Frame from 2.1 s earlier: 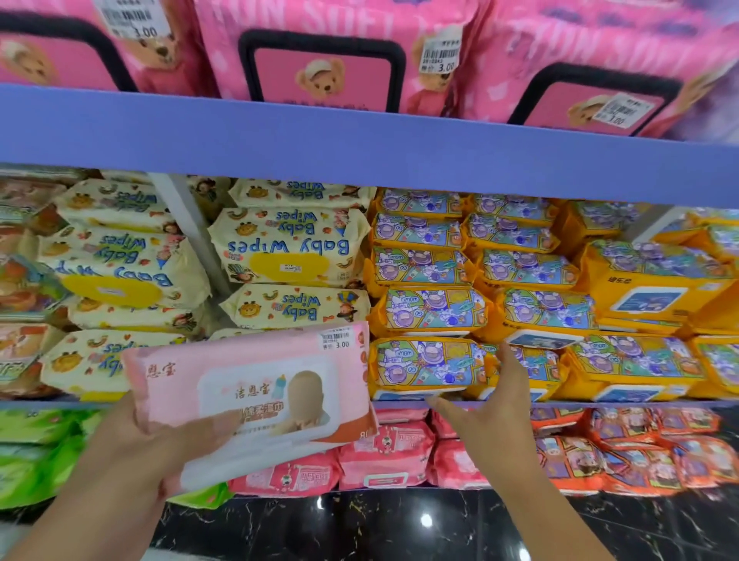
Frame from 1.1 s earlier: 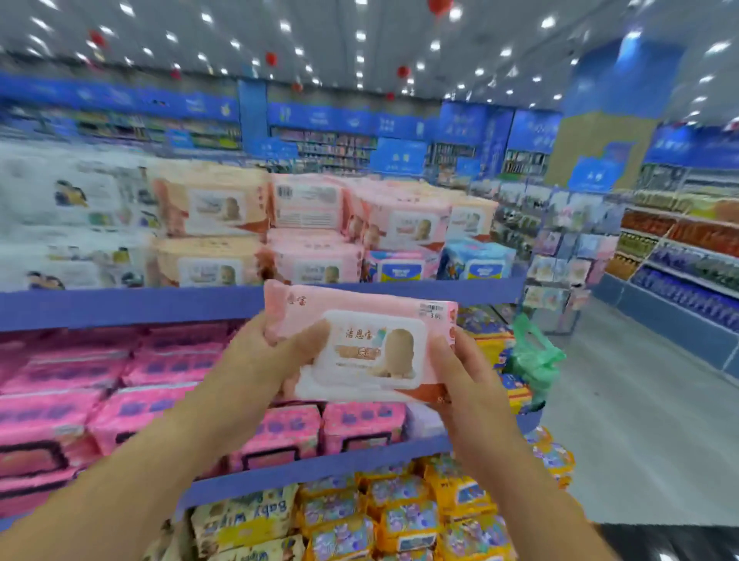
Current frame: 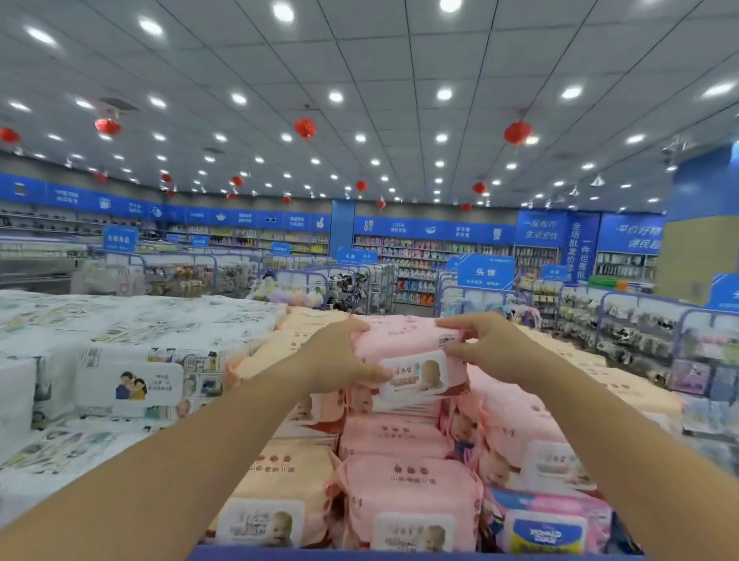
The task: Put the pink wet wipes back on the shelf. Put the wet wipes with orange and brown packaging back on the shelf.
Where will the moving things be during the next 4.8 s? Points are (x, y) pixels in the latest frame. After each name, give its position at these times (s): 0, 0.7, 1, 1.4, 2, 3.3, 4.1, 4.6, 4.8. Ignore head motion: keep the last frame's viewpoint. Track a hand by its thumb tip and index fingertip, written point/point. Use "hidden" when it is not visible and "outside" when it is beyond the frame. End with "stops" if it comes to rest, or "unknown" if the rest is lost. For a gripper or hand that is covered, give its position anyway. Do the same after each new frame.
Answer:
light pink baby wipes pack: (406, 364) (390, 372) (388, 376) (385, 378) (391, 392) hidden hidden hidden hidden
left hand: (394, 369)/(370, 320) (369, 378)/(359, 342) (367, 377)/(362, 343) (366, 380)/(355, 369) (375, 390)/(367, 353) unknown
right hand: (445, 342)/(435, 322) (418, 349)/(414, 331) (418, 354)/(415, 334) (416, 357)/(415, 342) (428, 370)/(424, 358) unknown

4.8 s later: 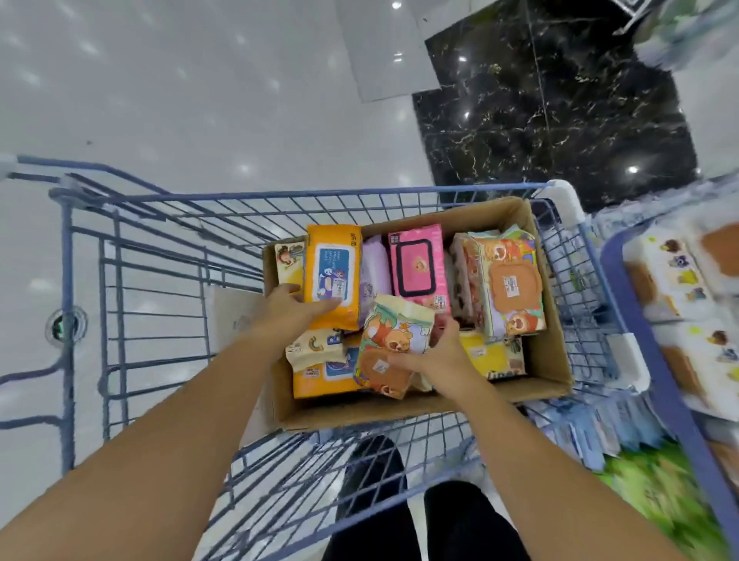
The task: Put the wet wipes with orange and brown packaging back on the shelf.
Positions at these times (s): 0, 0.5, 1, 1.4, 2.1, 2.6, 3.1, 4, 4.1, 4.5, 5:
orange wipes pack with blue lid: (333, 278) (328, 276) (409, 293) outside hidden outside outside hidden hidden hidden hidden
bear-print wipes pack with brown lid: (393, 346) (409, 350) (606, 387) outside outside outside outside outside stops
left hand: (339, 298)/(295, 288) (321, 308)/(305, 278) (402, 288)/(380, 235) outside outside outside outside unknown
right hand: (389, 369)/(427, 319) (415, 348)/(435, 320) (621, 377)/(615, 338) outside unknown

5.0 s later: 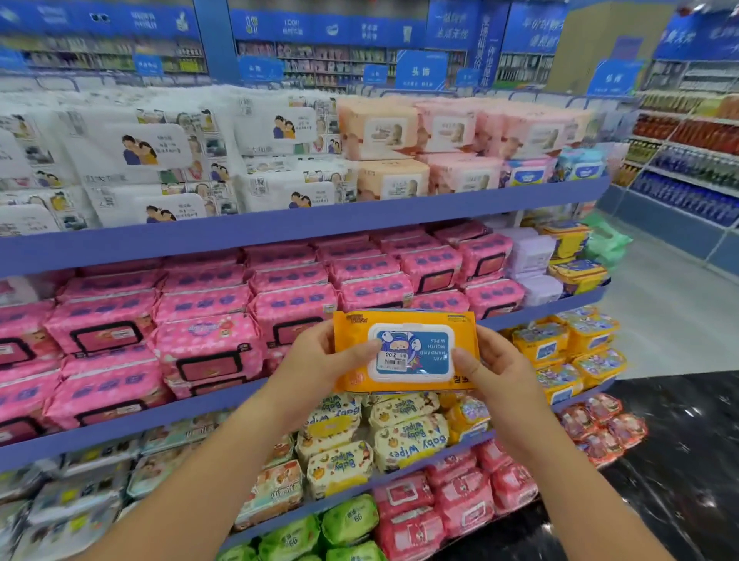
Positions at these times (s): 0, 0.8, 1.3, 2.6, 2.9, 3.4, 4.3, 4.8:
orange wipes pack with blue lid: (405, 350) (310, 292) (520, 140) (580, 223) (597, 273) (547, 378) (526, 389) (556, 375)
left hand: (377, 348)/(376, 335) (288, 290)/(284, 280) (525, 120)/(506, 119) (585, 213)/(556, 215) (582, 282)/(576, 270) (544, 386)/(518, 367) (513, 419)/(491, 390) (563, 397)/(516, 379)
right hand: (456, 348)/(454, 325) (353, 296)/(357, 277) (572, 148)/(568, 137) (591, 232)/(592, 217) (614, 277)/(604, 265) (559, 388)/(551, 376) (541, 401)/(533, 372) (563, 389)/(543, 363)

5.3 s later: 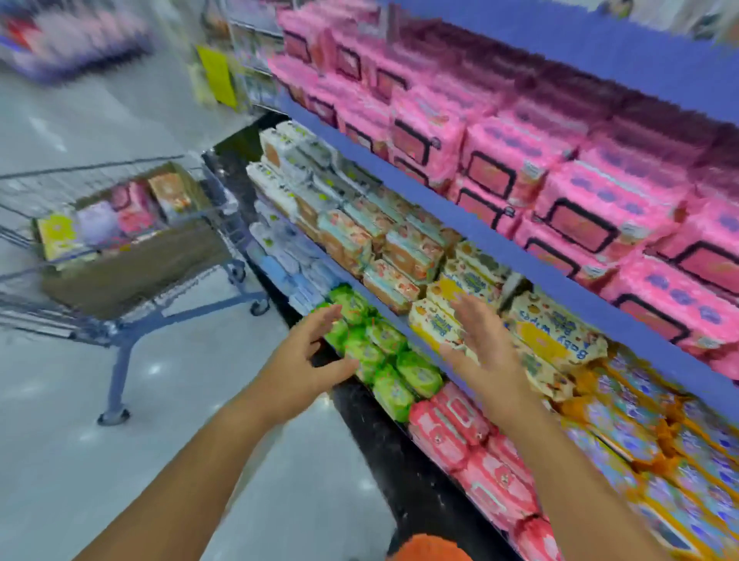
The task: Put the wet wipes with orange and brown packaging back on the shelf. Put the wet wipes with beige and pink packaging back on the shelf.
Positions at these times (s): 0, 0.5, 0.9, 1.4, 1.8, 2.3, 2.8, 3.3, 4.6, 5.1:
beige Baby Wipes pack with yellow lid: (60, 237) (60, 237) (60, 237) (60, 237) (67, 234) (61, 237) (24, 227) (20, 163) (231, 19) (247, 0)
hot pink wipes pack with black-rimmed lid: (133, 204) (133, 204) (133, 204) (133, 204) (130, 205) (136, 202) (122, 186) (107, 124) (331, 57) (337, 59)
left hand: (347, 355)/(335, 303) (103, 199)/(86, 181) (25, 184)/(9, 174) (56, 219)/(60, 242) (69, 233)/(81, 240) (58, 229)/(76, 242) (16, 220)/(13, 231) outside (200, 3)/(212, 9) outside/(243, 3)
right hand: (427, 339)/(445, 289) (177, 190)/(171, 154) (90, 164)/(83, 137) (99, 194)/(114, 188) (122, 206)/(143, 217) (132, 197)/(151, 210) (121, 179)/(142, 195) (99, 105)/(139, 130) (335, 57)/(358, 43) (337, 69)/(351, 57)

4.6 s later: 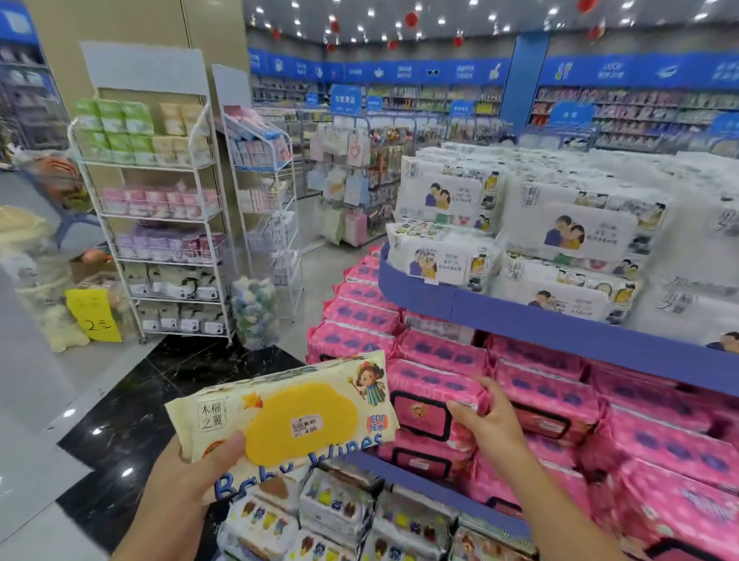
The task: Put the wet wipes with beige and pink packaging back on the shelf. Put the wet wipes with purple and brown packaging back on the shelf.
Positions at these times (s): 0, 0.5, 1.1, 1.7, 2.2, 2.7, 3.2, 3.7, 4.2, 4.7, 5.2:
beige Baby Wipes pack with yellow lid: (286, 423) (317, 385) (560, 400) hidden hidden hidden hidden outside outside outside hidden
hot pink wipes pack with black-rimmed lid: (433, 401) (438, 399) hidden hidden hidden hidden hidden hidden hidden (445, 413) (445, 413)
left hand: (249, 443)/(242, 412) (277, 400)/(287, 375) (511, 396)/(508, 373) unknown
right hand: (447, 407)/(466, 375) (451, 419)/(457, 392) (678, 423)/(659, 390) unknown

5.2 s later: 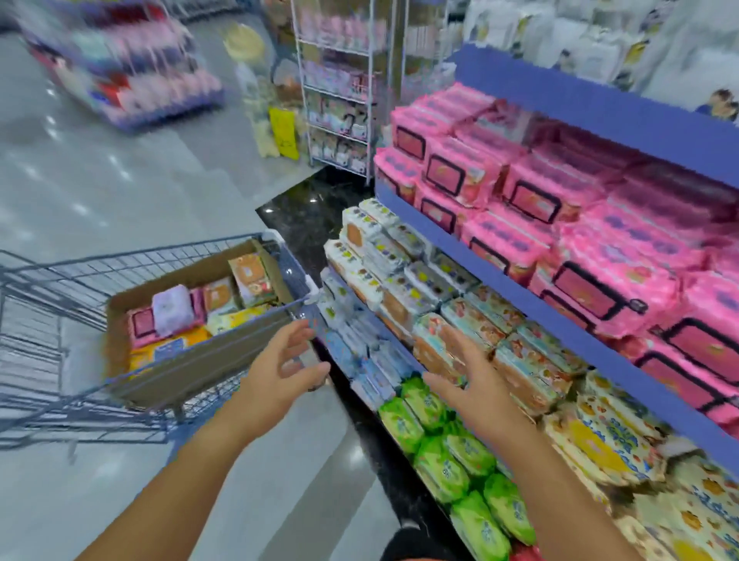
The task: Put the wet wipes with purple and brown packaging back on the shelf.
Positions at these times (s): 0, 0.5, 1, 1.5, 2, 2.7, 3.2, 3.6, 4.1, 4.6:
purple wipes pack: (173, 309) (173, 309) (173, 309) (174, 308) (177, 306) (156, 311) (155, 314) (155, 309) (159, 277) (277, 252)
bear-print wipes pack with brown lid: (252, 278) (252, 278) (252, 278) (251, 273) (254, 275) (221, 291) (212, 297) (213, 295) (229, 276) (348, 293)
left hand: (323, 363)/(307, 319) (182, 261)/(166, 251) (138, 281)/(125, 287) (178, 305)/(170, 319) (182, 302)/(182, 317) (162, 306)/(155, 314) (159, 308)/(151, 318) (156, 301)/(149, 315) (160, 271)/(156, 280) (275, 249)/(273, 254)
right hand: (416, 365)/(431, 315) (249, 250)/(254, 227) (198, 283)/(211, 269) (241, 275)/(252, 293) (247, 279)/(248, 287) (221, 280)/(235, 276) (214, 280)/(223, 271) (210, 289)/(222, 304) (226, 267)/(243, 272) (344, 292)/(373, 304)

